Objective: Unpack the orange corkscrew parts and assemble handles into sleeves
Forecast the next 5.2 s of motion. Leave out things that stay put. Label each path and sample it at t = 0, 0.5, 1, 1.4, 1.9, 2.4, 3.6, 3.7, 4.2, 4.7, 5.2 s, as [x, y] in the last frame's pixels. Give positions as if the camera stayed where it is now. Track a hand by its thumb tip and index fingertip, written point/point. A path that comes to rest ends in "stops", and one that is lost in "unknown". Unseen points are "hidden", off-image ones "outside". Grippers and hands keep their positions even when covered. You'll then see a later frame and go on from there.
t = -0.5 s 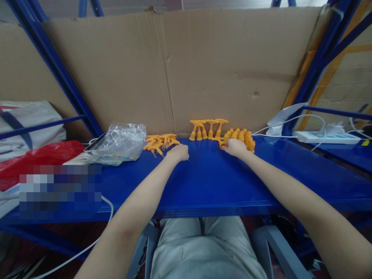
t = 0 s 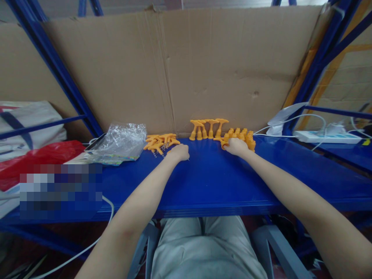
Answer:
orange corkscrew T-handle: hidden [180, 154] [183, 152] [188, 151] [189, 151] [192, 147] [197, 143] [197, 143] [194, 141] stops
orange corkscrew sleeve: hidden hidden [232, 135] [230, 137] [215, 148] [212, 150] [214, 144] [213, 144] [211, 140] stops
left hand: [184, 153]/[185, 151] [181, 150]/[182, 147] [179, 152]/[180, 148] [184, 151]/[184, 150] [186, 151]/[185, 150] [189, 147]/[188, 146] [198, 145]/[197, 141] [198, 145]/[197, 141] [196, 142]/[193, 140] stops
right hand: [224, 145]/[228, 143] [230, 135]/[225, 132] [231, 139]/[225, 138] [233, 133]/[229, 133] [216, 144]/[212, 144] [208, 150]/[211, 147] [209, 146]/[207, 142] [209, 146]/[207, 142] [210, 142]/[211, 136] [210, 138]/[211, 136] [213, 130]/[215, 142]

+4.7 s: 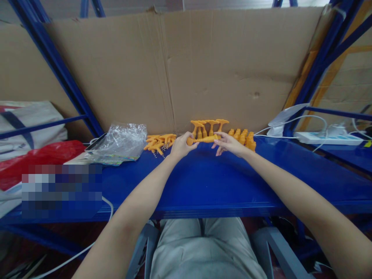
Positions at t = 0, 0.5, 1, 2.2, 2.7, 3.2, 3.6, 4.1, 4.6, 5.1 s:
orange corkscrew T-handle: [193, 141] [194, 140] [195, 141] [195, 142] [213, 135] [214, 138] stops
orange corkscrew sleeve: [211, 139] [212, 140] [212, 141] [211, 141] [224, 136] [220, 143] [219, 144] stops
orange corkscrew T-handle: hidden hidden hidden hidden hidden hidden hidden hidden [174, 140] [179, 131]
left hand: [196, 142]/[192, 139] [197, 142]/[193, 139] [198, 143]/[194, 139] [198, 144]/[194, 140] [183, 146]/[187, 136] [179, 152]/[183, 147] [178, 148]/[181, 145] [176, 150]/[182, 142] [174, 146]/[179, 144] [180, 131]/[182, 129]
right hand: [210, 139]/[211, 136] [214, 131]/[215, 142] [213, 131]/[215, 142] [211, 141]/[212, 140] [221, 137]/[222, 132] [220, 146]/[218, 142] [219, 149]/[217, 143] [225, 146]/[214, 143] [230, 140]/[221, 135] [242, 139]/[236, 135]

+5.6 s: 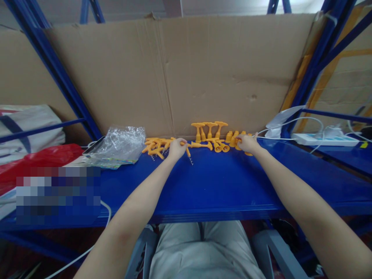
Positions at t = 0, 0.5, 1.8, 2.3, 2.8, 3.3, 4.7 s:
orange corkscrew with sleeve: [201, 145] [201, 145] [188, 133] stops
orange corkscrew T-handle: [187, 149] [188, 157] [186, 158] [186, 158] [186, 158] [186, 158] [186, 151]
orange corkscrew sleeve: [239, 145] [238, 145] [238, 144] [237, 144] [237, 145] [237, 144] [228, 152]
left hand: [185, 145]/[187, 144] [189, 148]/[189, 149] [191, 131]/[187, 132] [188, 129]/[187, 132] [193, 132]/[188, 133] [192, 138]/[188, 137] [183, 154]/[183, 149]
right hand: [239, 142]/[234, 139] [239, 143]/[234, 141] [238, 144]/[234, 143] [237, 145]/[233, 144] [236, 145]/[233, 144] [236, 145]/[232, 144] [225, 155]/[228, 152]

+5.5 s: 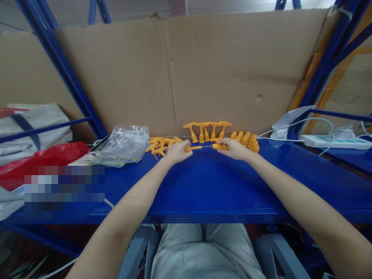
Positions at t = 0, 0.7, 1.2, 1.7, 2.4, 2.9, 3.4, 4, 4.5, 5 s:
orange corkscrew T-handle: [191, 148] [196, 148] [195, 147] [194, 147] [195, 148] [194, 147] [195, 147] [195, 147] [207, 136] [211, 141]
orange corkscrew sleeve: [220, 146] [214, 147] [213, 144] [212, 145] [212, 146] [212, 146] [212, 146] [212, 146] [220, 138] [216, 147]
left hand: [189, 151]/[189, 147] [199, 149]/[196, 145] [198, 148]/[194, 145] [200, 148]/[193, 147] [199, 150]/[193, 147] [199, 149]/[193, 146] [199, 149]/[194, 146] [198, 148]/[194, 145] [180, 146]/[183, 145] [171, 161]/[176, 156]
right hand: [218, 150]/[215, 146] [214, 149]/[207, 143] [216, 148]/[214, 140] [216, 150]/[215, 141] [214, 148]/[214, 143] [212, 142]/[216, 150] [211, 147]/[212, 146] [212, 142]/[212, 147] [216, 141]/[218, 134] [218, 148]/[214, 146]

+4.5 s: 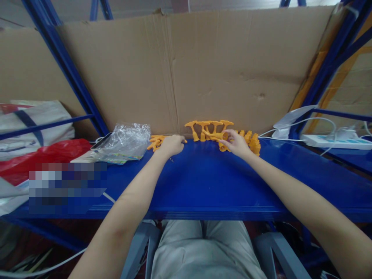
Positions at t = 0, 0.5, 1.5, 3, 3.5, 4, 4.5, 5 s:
orange corkscrew with sleeve: [194, 131] [194, 131] [194, 131] [183, 136] [188, 133] [193, 131] [193, 130] [190, 130]
orange corkscrew sleeve: [221, 136] [217, 145] stops
left hand: [181, 144]/[184, 143] [172, 159]/[177, 154] [168, 154]/[173, 151] [188, 132]/[188, 134] unknown
right hand: [218, 139]/[220, 132] [219, 146]/[215, 144] [236, 133]/[234, 129] [240, 143]/[239, 136] stops

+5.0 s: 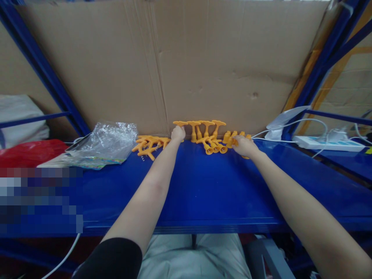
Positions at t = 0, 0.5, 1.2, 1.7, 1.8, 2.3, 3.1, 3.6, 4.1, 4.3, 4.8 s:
orange corkscrew with sleeve: [181, 130] [183, 130] [180, 131] [172, 137] stops
orange corkscrew T-handle: hidden hidden hidden hidden hidden [165, 145] [168, 147] [168, 144] [180, 149] [184, 154] [185, 157]
orange corkscrew sleeve: hidden hidden hidden [233, 141] [233, 140] [233, 140] [238, 139] [236, 140] [235, 141] [234, 141] [223, 155]
left hand: [182, 126]/[180, 129] [186, 130]/[182, 132] [181, 131]/[180, 133] [160, 155]/[171, 151] [159, 157]/[171, 152] [163, 150]/[170, 150] [167, 150]/[171, 153] [170, 146]/[174, 147] [185, 150]/[188, 149] [187, 155]/[191, 155] [183, 157]/[184, 153]
right hand: [233, 144]/[231, 138] [232, 144]/[231, 138] [234, 145]/[231, 137] [234, 143]/[233, 138] [234, 144]/[233, 139] [234, 144]/[233, 140] [235, 141]/[234, 143] [233, 144]/[233, 139] [232, 145]/[232, 139] [233, 145]/[232, 138] [219, 155]/[219, 151]

